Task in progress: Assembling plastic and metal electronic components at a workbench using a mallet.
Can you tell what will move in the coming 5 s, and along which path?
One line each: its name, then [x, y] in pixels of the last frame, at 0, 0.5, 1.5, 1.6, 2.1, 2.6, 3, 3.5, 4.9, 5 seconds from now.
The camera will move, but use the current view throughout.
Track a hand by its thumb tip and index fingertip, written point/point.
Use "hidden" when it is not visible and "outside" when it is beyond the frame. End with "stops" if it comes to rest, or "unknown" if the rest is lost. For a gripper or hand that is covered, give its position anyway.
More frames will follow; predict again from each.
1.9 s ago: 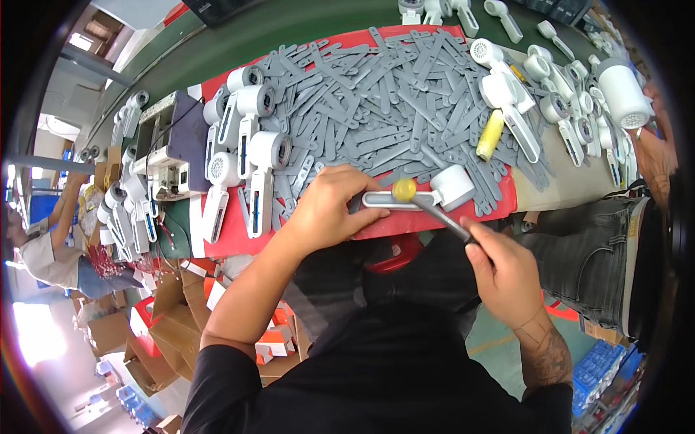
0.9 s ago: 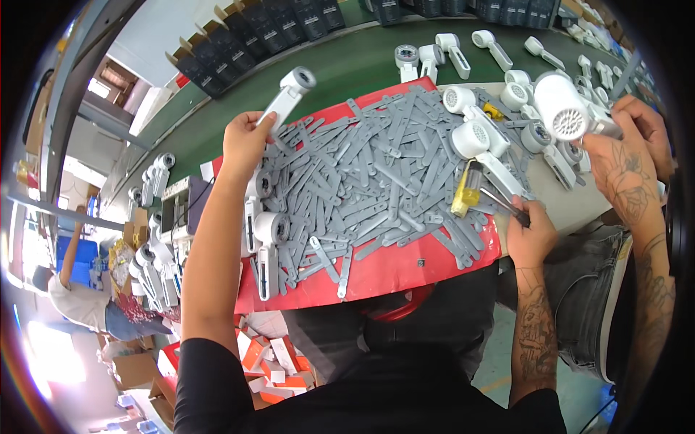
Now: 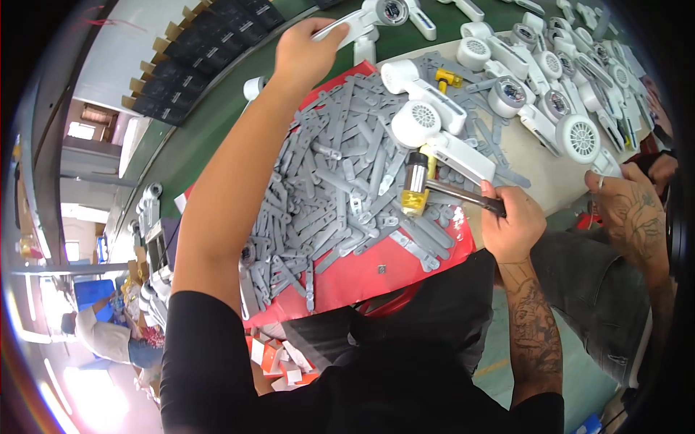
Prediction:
yellow-headed mallet: [447, 191] [463, 184] [394, 212] [402, 207] [384, 203] [378, 211] [371, 225] [395, 268] [353, 273] [349, 288]
white handheld fan: [364, 18] [367, 268] [372, 258] [372, 260] [371, 257] [374, 256] [371, 258] [378, 258] [377, 252] [378, 251]
gray plastic cover strip: hidden hidden [312, 160] [293, 172] [339, 275] [340, 277] [340, 275] [345, 274] [345, 271] [347, 268]
left hand: [344, 33]/[332, 32] [337, 292]/[329, 277] [313, 180]/[301, 180] [298, 188]/[293, 186] [346, 276]/[342, 267] [348, 274]/[345, 265] [350, 274]/[346, 264] [352, 275]/[347, 270] [344, 285]/[303, 255] [342, 286]/[303, 255]
right hand: [482, 185]/[497, 203] [486, 182]/[498, 192] [400, 241]/[412, 217] [399, 242]/[412, 221] [384, 244]/[398, 227] [384, 246]/[397, 231] [400, 268]/[406, 248] [436, 301]/[441, 286] [385, 309]/[407, 302] [382, 311]/[403, 304]

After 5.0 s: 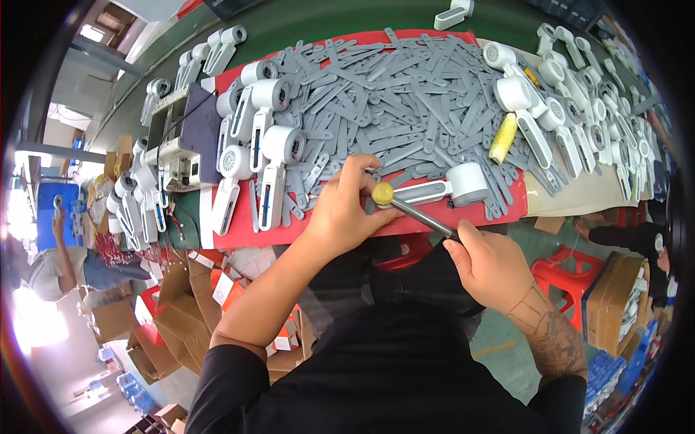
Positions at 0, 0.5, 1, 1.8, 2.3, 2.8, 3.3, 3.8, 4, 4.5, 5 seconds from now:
yellow-headed mallet: [415, 213] [514, 169] [540, 139] [556, 163] [543, 127] [571, 162] [456, 176] [427, 158] [426, 142] [460, 185] [453, 190]
white handheld fan: [437, 190] [428, 189] outside [467, 12] stops
white handheld fan: [226, 50] [226, 50] [226, 50] [237, 35] outside [434, 198] [438, 206] [440, 202] [441, 200] [443, 196] [433, 198]
gray plastic cover strip: [413, 193] [395, 197] hidden hidden hidden hidden hidden hidden hidden hidden hidden
left hand: [395, 213]/[371, 165] [380, 211]/[378, 185] [326, 18]/[312, 23] [239, 56]/[220, 53] [329, 17]/[318, 23] [407, 217]/[409, 187] [399, 223]/[402, 205] [372, 183]/[371, 161] [372, 170]/[361, 155] [366, 142]/[362, 122] [425, 116]/[432, 102]
right hand: [449, 243]/[468, 241] [511, 191]/[527, 197] [557, 171]/[563, 174] [560, 183]/[564, 175] [549, 167]/[558, 167] [568, 182]/[573, 179] [461, 203]/[479, 178] [423, 182]/[436, 163] [420, 161]/[436, 154] [466, 209]/[482, 175] [460, 212]/[476, 184]

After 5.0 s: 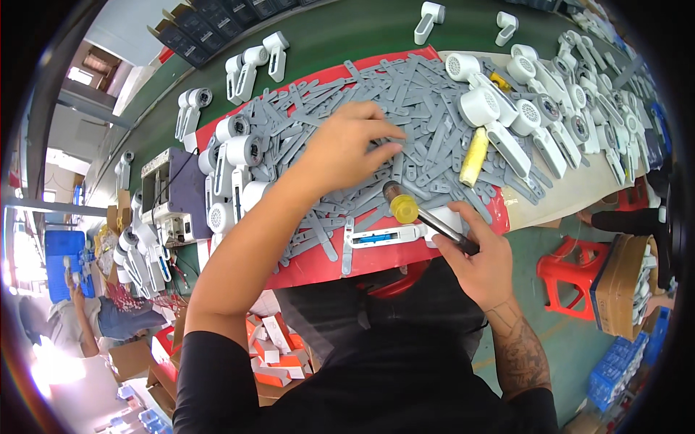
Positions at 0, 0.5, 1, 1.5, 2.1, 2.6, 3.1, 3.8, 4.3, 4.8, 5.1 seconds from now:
yellow-headed mallet: [430, 220] [425, 224] [435, 218] [442, 217] [440, 218] [438, 215] [434, 210] [449, 237] [449, 238] [418, 245] [419, 224]
gray plastic cover strip: hidden hidden hidden hidden [350, 145] [350, 152] [388, 236] [389, 232] stops
left hand: [394, 151]/[399, 135] [333, 138]/[330, 125] [341, 139]/[334, 125] [335, 144]/[328, 130] [348, 142]/[347, 153] [358, 154]/[344, 149] [395, 237]/[400, 226] [400, 234]/[394, 228] [405, 236]/[398, 226] [366, 246]/[360, 228] [366, 247]/[361, 227]
right hand: [439, 242]/[453, 210] [434, 246]/[451, 211] [438, 243]/[452, 209] [441, 240]/[456, 208] [441, 242]/[456, 209] [438, 240]/[454, 207] [436, 236]/[452, 205] [478, 269]/[480, 260] [476, 272]/[485, 269] [451, 276]/[463, 269] [450, 261]/[462, 254]

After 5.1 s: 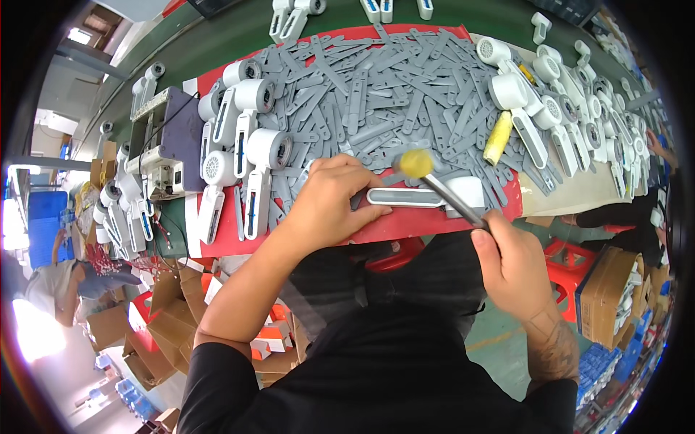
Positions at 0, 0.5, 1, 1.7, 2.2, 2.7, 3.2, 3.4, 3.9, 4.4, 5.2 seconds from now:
yellow-headed mallet: [443, 192] [577, 146] [536, 148] [516, 152] [518, 137] [515, 134] [514, 130] [516, 128] [518, 132] [525, 131] [588, 180]
white handheld fan: [429, 196] [432, 193] [245, 14] [286, 22] hidden hidden hidden hidden hidden hidden hidden
bunch of white handheld fans: [391, 10] [391, 10] [391, 10] outside outside [481, 2] outside outside [596, 23] hidden [615, 266]
left hand: [378, 211]/[376, 189] [393, 206]/[401, 176] [235, 36]/[221, 40] [465, 24]/[420, 7] [419, 5]/outside [423, 5]/[403, 1] [413, 2]/outside outside outside outside/[508, 24] [557, 264]/[575, 222]
right hand: [473, 234]/[482, 228] [554, 162]/[561, 185] [554, 159]/[559, 173] [542, 177]/[548, 170] [535, 165]/[544, 160] [530, 161]/[539, 155] [532, 160]/[540, 153] [534, 158]/[543, 153] [537, 156]/[550, 161] [532, 152]/[552, 156] [572, 238]/[580, 198]

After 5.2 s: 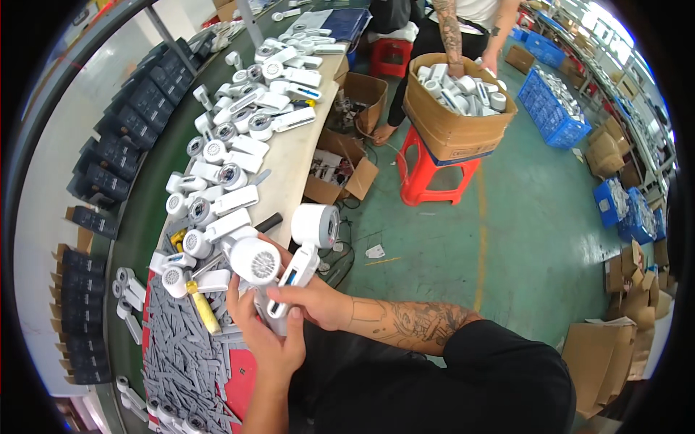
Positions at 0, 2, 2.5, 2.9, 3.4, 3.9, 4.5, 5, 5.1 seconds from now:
yellow-headed mallet: [226, 252] [218, 264] [226, 264] [224, 259] stops
bunch of white handheld fans: [129, 302] [135, 263] [138, 245] [117, 282] [141, 365] [201, 322] [387, 256] [474, 89] [466, 95]
left hand: [296, 307]/[255, 284] [144, 271]/[139, 287] [149, 265]/[136, 270] [123, 299]/[114, 300] [141, 370]/[149, 351] [214, 324]/[206, 296] [368, 284]/[322, 252] [216, 376]/[220, 362] [208, 397]/[210, 386]
right hand: [267, 293]/[259, 238] [244, 244]/[245, 237] [251, 244]/[250, 240] [248, 241]/[245, 237] [214, 307]/[199, 265] [246, 312]/[235, 293] [386, 282]/[375, 250] [467, 95]/[481, 101] [450, 125]/[458, 125]

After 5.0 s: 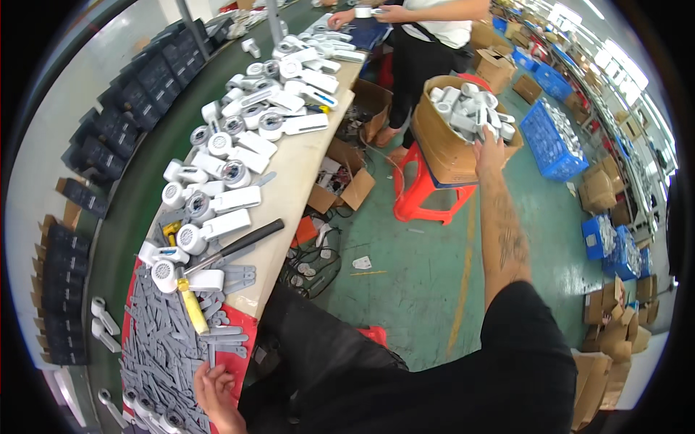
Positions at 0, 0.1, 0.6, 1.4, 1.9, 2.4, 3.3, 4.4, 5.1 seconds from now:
yellow-headed mallet: [223, 254] [223, 254] [223, 254] [223, 254] [223, 254] [223, 254] [223, 254] [279, 275] [289, 277]
white handheld fan: [104, 316] [104, 316] [104, 316] [90, 314] [89, 305] [106, 274] [228, 376] stops
white handheld fan: [104, 335] [104, 335] [104, 335] [108, 325] [105, 320] [98, 285] [107, 276] stops
left hand: [200, 375]/[204, 360] [190, 395]/[192, 383] [115, 353]/[115, 350] [92, 325]/[101, 321] [90, 314]/[100, 309] [110, 287]/[106, 290] [236, 401]/[217, 395] [183, 338]/[176, 326] [178, 362]/[161, 345]
right hand: [477, 126]/[488, 133] [457, 153]/[464, 153] [237, 294]/[226, 260] [241, 283]/[229, 265] [235, 288]/[225, 273] [243, 285]/[229, 272] [224, 281]/[218, 268] [272, 292]/[276, 287] [286, 293]/[293, 291]

